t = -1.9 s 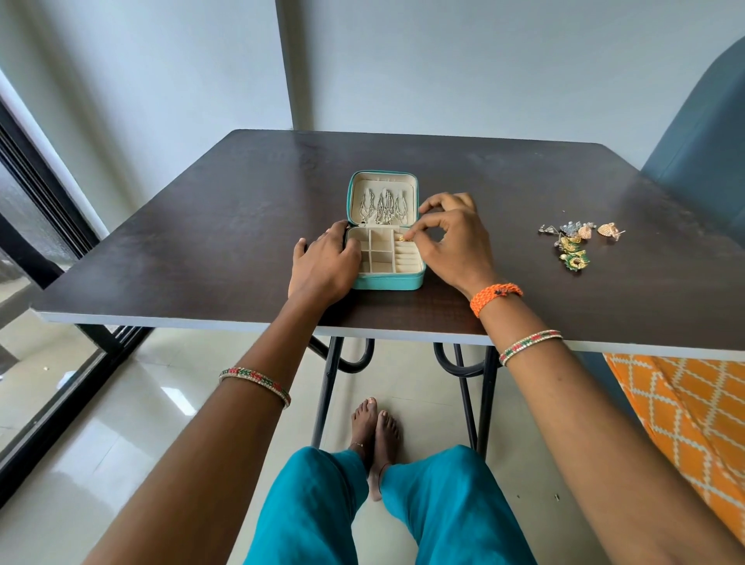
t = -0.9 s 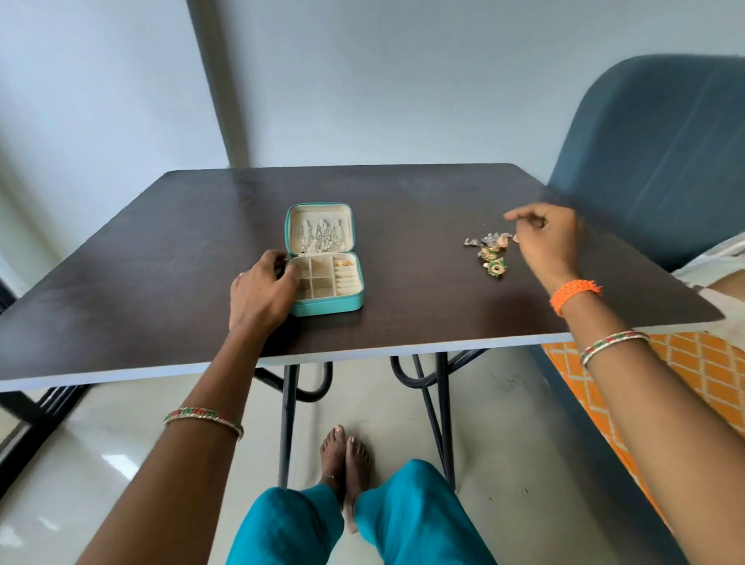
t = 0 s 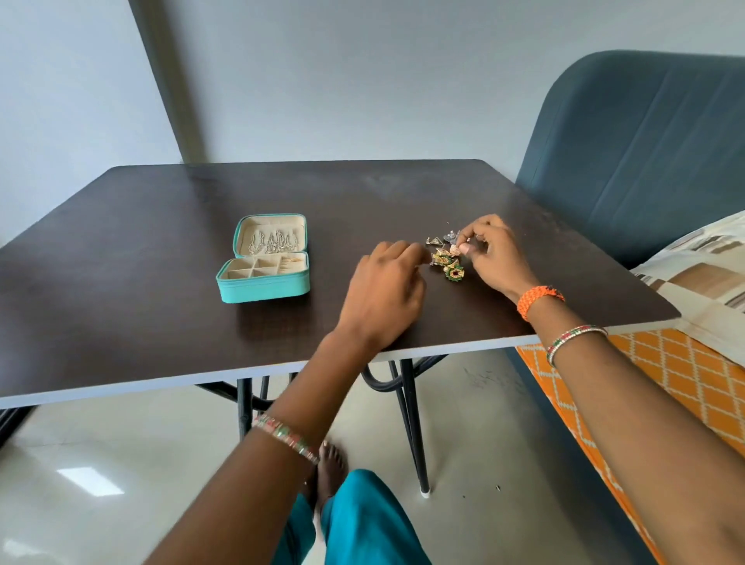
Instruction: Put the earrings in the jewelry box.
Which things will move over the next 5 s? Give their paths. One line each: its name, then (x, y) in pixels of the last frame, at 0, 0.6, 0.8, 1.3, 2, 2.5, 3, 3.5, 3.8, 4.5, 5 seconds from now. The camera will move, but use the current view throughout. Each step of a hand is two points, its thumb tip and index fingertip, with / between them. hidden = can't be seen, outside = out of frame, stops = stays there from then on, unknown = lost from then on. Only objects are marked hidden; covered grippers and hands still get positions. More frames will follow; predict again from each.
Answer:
gold ring: (442, 256) (442, 256) (443, 255) (445, 258) (459, 245) (450, 258) (443, 258) (329, 253) (323, 253) (299, 267) (291, 268)
left hand: (417, 271)/(424, 260) (416, 260)/(424, 258) (428, 255)/(427, 252) (425, 259)/(443, 246) (443, 255)/(447, 253) (428, 249)/(436, 246) (410, 252)/(419, 257) (334, 265)/(338, 261) (281, 252)/(294, 268) (247, 285)/(248, 265) (245, 286)/(247, 270)
right hand: (464, 247)/(457, 250) (468, 252)/(458, 247) (452, 262)/(451, 258) (460, 258)/(456, 259) (470, 243)/(463, 237) (464, 264)/(444, 263) (450, 254)/(440, 250) (339, 259)/(333, 238) (330, 259)/(325, 239) (310, 270)/(307, 247) (306, 275)/(296, 262)

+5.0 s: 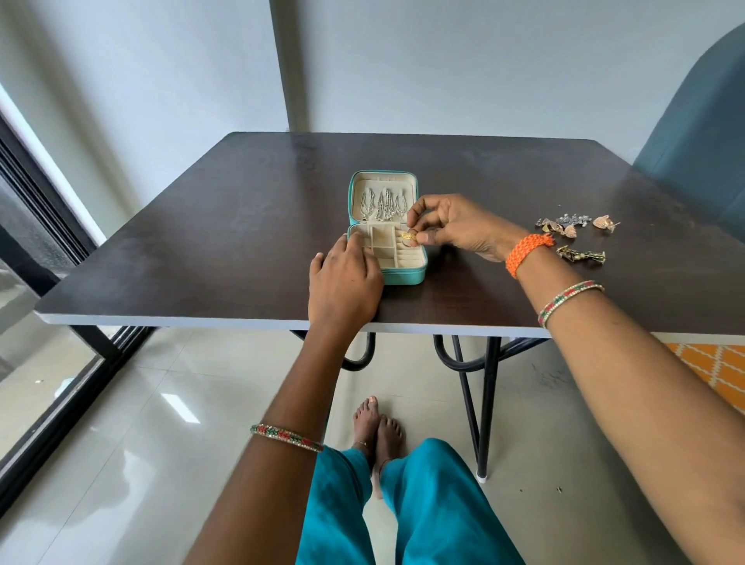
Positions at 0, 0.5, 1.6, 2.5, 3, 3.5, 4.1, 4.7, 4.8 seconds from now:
gold ring: (565, 252) (565, 252) (565, 252) (545, 254) (521, 230) (423, 218) (411, 253) stops
right hand: (417, 244)/(412, 230) (416, 246)/(404, 241) (465, 234)/(423, 221) (560, 249)/(544, 241) (522, 236)/(521, 233) (423, 223)/(421, 227) (415, 253)/(412, 248) (407, 260)/(416, 246) (406, 259)/(420, 244)

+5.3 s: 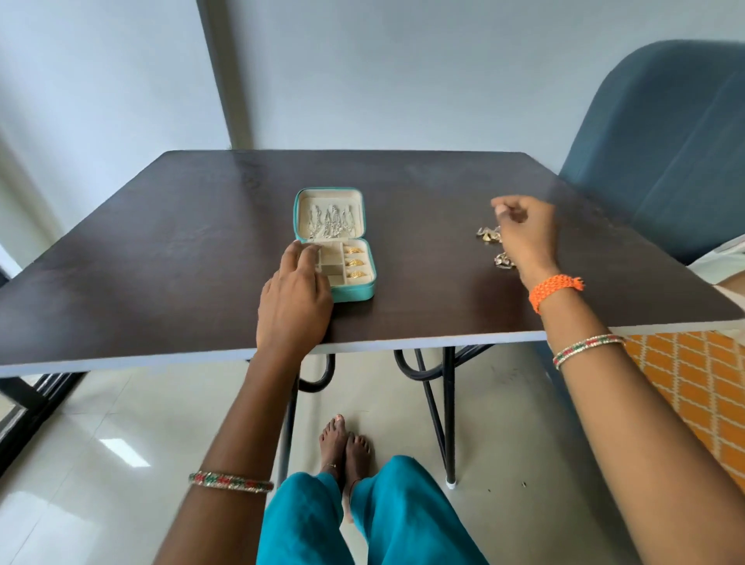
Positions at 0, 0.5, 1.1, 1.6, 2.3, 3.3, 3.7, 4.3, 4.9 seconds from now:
gold ring: (490, 235) hidden hidden hidden (475, 231) (474, 226) (445, 210) (355, 250) (353, 251)
peach bell earring: hidden hidden hidden hidden hidden (469, 222) (480, 241) stops
right hand: (496, 206)/(487, 209) (481, 224)/(480, 228) (482, 230)/(484, 238) (482, 227)/(479, 232) (477, 215)/(476, 223) (470, 225)/(480, 224) (443, 211)/(444, 213) (359, 247)/(360, 248) (351, 252)/(366, 249)

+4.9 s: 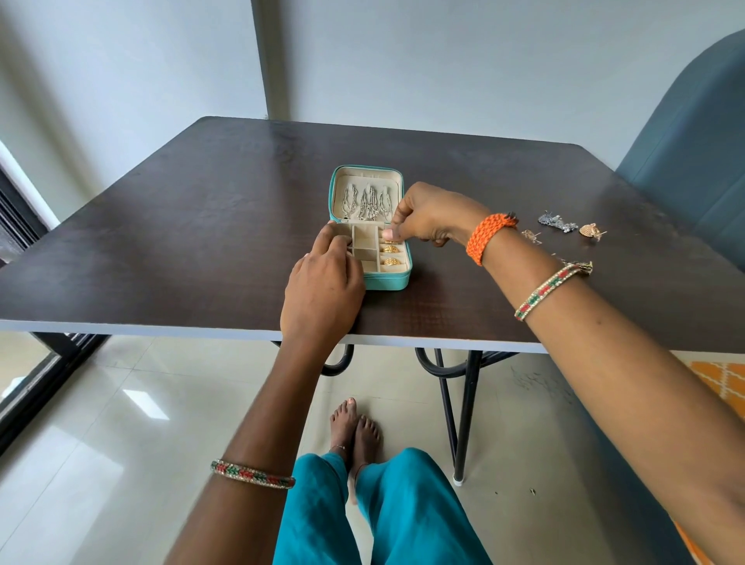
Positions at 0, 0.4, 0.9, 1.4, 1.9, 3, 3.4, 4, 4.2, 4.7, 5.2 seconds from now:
peach bell earring: (531, 237) (531, 237) (531, 237) (531, 237) (524, 240) (491, 232) (498, 234) (514, 235) (519, 236) (512, 231) (514, 232)
peach bell earring: (591, 232) (591, 232) (591, 232) (591, 232) (591, 232) (591, 232) hidden hidden hidden (571, 248) (586, 233)
left hand: (353, 248)/(352, 237) (354, 248)/(353, 238) (339, 243)/(328, 232) (442, 273)/(459, 246) (526, 238)/(525, 218) (506, 212)/(510, 202) (510, 216)/(517, 202) (519, 220)/(520, 228) (515, 226)/(519, 230) stops
right hand: (385, 238)/(401, 237) (383, 237)/(401, 227) (441, 246)/(453, 255) (549, 274)/(574, 254) (531, 239)/(563, 214) (614, 237)/(586, 217) (539, 227)/(534, 211) (524, 227)/(525, 216) (560, 209)/(571, 195) (565, 245)/(567, 251) (582, 227)/(581, 217)

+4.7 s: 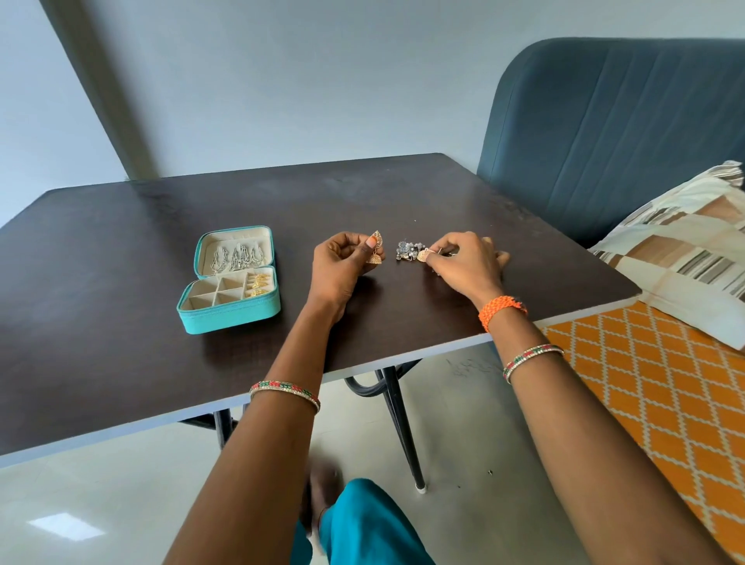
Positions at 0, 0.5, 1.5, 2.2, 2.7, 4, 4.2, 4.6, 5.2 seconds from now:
turquoise jewelry box: (233, 283) (233, 283) (233, 283) (215, 280) (209, 281) stops
peach bell earring: (375, 249) (377, 250) (345, 269) (321, 264) (325, 264) (319, 260) (321, 264) (319, 264) (315, 263)
peach bell earring: (427, 254) (430, 240) (357, 280) (333, 274) (336, 263) (329, 262) stops
left hand: (371, 241)/(375, 245) (373, 243)/(375, 246) (342, 265)/(346, 267) (315, 253)/(317, 258) (315, 258)/(319, 260) (312, 251)/(314, 259) (310, 253)/(313, 260) (292, 244)/(301, 261) (315, 239)/(325, 231)
right hand: (429, 250)/(433, 254) (434, 232)/(432, 224) (360, 259)/(360, 256) (338, 259)/(336, 256) (331, 245)/(327, 247) (325, 250)/(324, 247) (324, 254)/(323, 252) (338, 241)/(330, 240) (467, 221)/(456, 214)

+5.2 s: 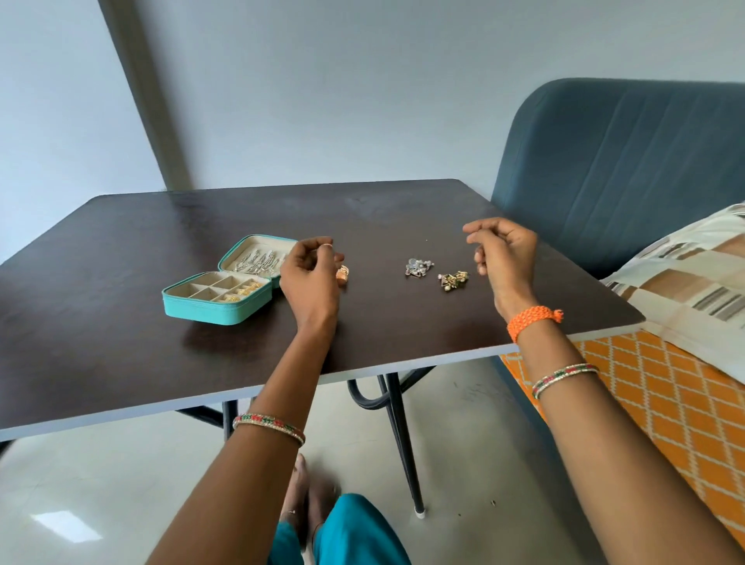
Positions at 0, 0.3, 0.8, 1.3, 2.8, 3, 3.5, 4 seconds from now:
green and gold earring: (448, 282) (448, 282) (447, 280) (447, 268) (367, 280) (345, 291) (327, 280) hidden
green and gold earring: (461, 277) (461, 277) (458, 279) (475, 275) (385, 279) (360, 285) (331, 277) (330, 335)
left hand: (331, 250)/(341, 243) (425, 269)/(424, 266) (448, 275)/(442, 276) (444, 264)/(448, 269) (373, 291)/(377, 272) (363, 295)/(365, 279) (336, 293)/(339, 280) (302, 299)/(295, 286)
right hand: (474, 242)/(464, 235) (471, 271)/(466, 262) (459, 275)/(460, 273) (475, 265)/(467, 258) (391, 281)/(390, 246) (365, 286)/(360, 243) (341, 274)/(343, 269) (320, 310)/(311, 305)

